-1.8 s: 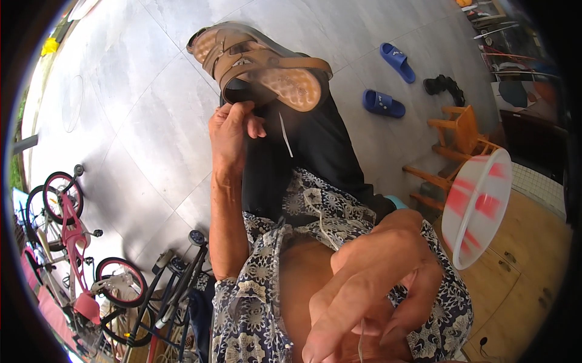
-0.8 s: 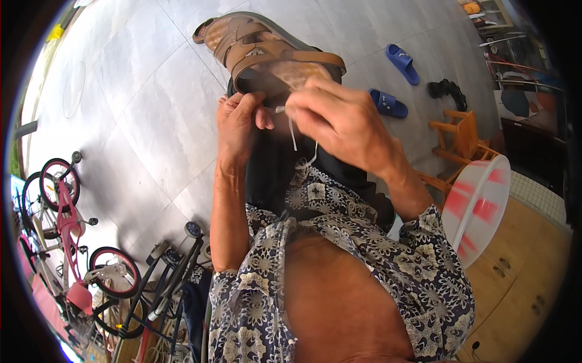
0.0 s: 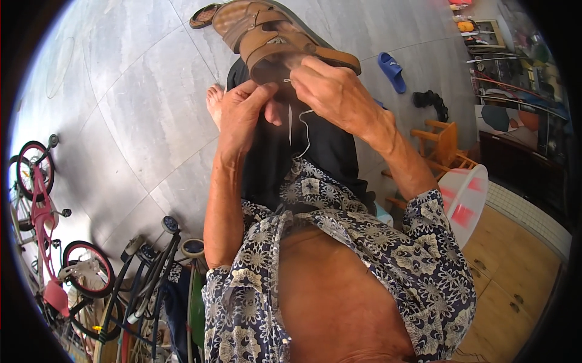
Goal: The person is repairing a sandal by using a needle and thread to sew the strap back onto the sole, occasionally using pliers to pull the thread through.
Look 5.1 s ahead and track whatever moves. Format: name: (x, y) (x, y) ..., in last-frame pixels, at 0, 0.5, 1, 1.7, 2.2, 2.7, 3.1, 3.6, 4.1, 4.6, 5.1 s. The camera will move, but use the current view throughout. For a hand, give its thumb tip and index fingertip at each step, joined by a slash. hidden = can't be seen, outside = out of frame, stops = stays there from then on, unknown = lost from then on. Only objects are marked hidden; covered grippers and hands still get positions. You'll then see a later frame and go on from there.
brown leather sandal: (277, 42) (282, 38) (279, 29) (290, 39) (287, 34) (286, 35) (285, 32) (287, 35) (283, 44) stops
white sewing thread: (305, 125) (300, 122) (297, 112) (311, 120) (309, 116) (303, 118) (304, 115) (305, 125) stops
left hand: (272, 84)/(277, 96) (278, 94)/(279, 94) (279, 68)/(288, 46) (280, 83)/(281, 81) (271, 63)/(271, 98) (264, 66)/(268, 100) (254, 55)/(253, 83) (257, 78)/(259, 84) (265, 89)/(277, 97) (269, 90)/(279, 98) (275, 86)/(281, 93)
right hand: (299, 87)/(304, 84) (297, 69)/(300, 69) (296, 63)/(294, 66) (293, 75)/(287, 80) (294, 72)/(288, 75) (291, 73)/(289, 76) (290, 76)/(290, 77) (292, 78)/(299, 77) (293, 85)/(298, 83) stops

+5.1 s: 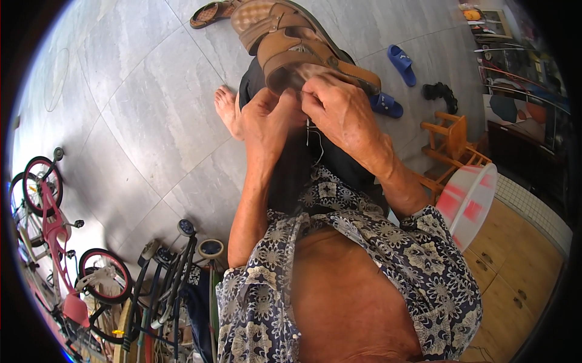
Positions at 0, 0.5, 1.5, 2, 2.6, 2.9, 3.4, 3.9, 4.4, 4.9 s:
brown leather sandal: (298, 49) (292, 50) (285, 51) (289, 45) (287, 44) (290, 44) (291, 44) (289, 45) (296, 46) (298, 47)
white sewing thread: (318, 134) (326, 154) (318, 146) (314, 131) (312, 126) (312, 125) (311, 124) (310, 127) (310, 128) (318, 113)
left hand: (289, 91)/(294, 97) (287, 91)/(289, 97) (282, 94)/(286, 95) (286, 97)/(290, 94) (286, 95)/(292, 91) (287, 93)/(292, 91) (287, 92)/(293, 90) (285, 94)/(290, 91) (285, 89)/(291, 84) (308, 81)/(302, 74)
right hand: (307, 93)/(312, 90) (301, 103)/(304, 93) (290, 92)/(294, 92) (294, 83)/(299, 83) (297, 85)/(298, 84) (296, 81)/(298, 81) (295, 79)/(299, 79) (298, 94)/(299, 89) (298, 84)/(302, 79) (318, 71)/(322, 78)

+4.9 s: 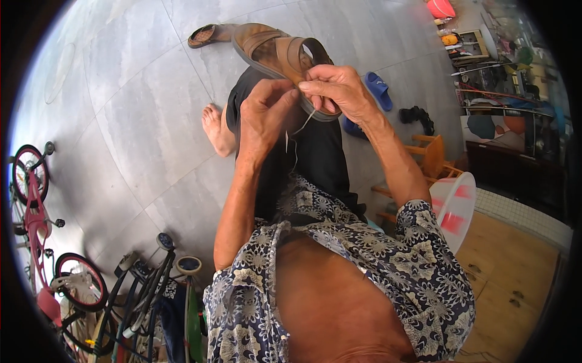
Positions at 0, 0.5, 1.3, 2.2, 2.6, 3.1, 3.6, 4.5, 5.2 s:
brown leather sandal: (287, 62) (284, 61) (282, 57) (277, 59) (275, 62) (277, 60) (276, 59) (276, 59) (267, 45)
white sewing thread: (303, 125) (300, 127) (300, 125) (297, 125) (297, 133) (298, 130) (299, 129) (289, 86) (269, 78)
left hand: (295, 94)/(289, 88) (297, 93)/(292, 89) (299, 90)/(295, 86) (297, 97)/(295, 91) (292, 100)/(289, 94) (274, 101)/(276, 101) (289, 96)/(287, 93) (224, 105)/(229, 104) (223, 80)/(226, 80)
right hand: (305, 85)/(308, 93) (308, 87)/(308, 92) (313, 86)/(314, 91) (308, 91)/(308, 94) (303, 98)/(301, 97) (301, 94)/(299, 94) (300, 93)/(296, 93) (303, 85)/(295, 80) (288, 69)/(295, 72)

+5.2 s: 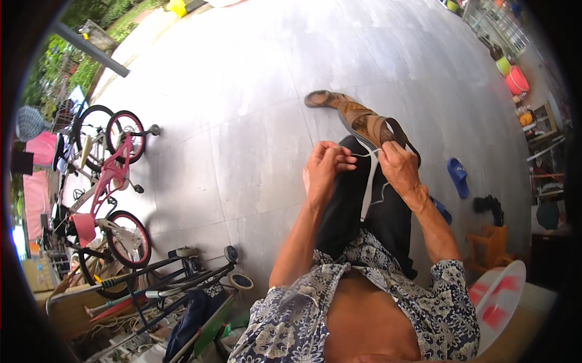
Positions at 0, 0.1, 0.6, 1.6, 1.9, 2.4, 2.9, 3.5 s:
brown leather sandal: (375, 131) (378, 110) (366, 135) (330, 168) (330, 168) hidden hidden hidden
white sewing thread: (371, 153) (372, 134) (357, 144) (325, 178) (325, 178) hidden hidden hidden
left hand: (338, 145)/(339, 145) (348, 129)/(347, 129) (327, 158)/(325, 147) (303, 219)/(298, 212) (306, 236)/(304, 229) (237, 165)/(236, 164) (209, 122)/(210, 127) (134, 5)/(136, 8)
right hand: (384, 149)/(388, 152) (385, 129)/(389, 132) (367, 149)/(368, 151) (361, 218)/(361, 215) (372, 215)/(371, 208) (322, 136)/(333, 150) (294, 71)/(298, 76) (259, 54)/(262, 55)

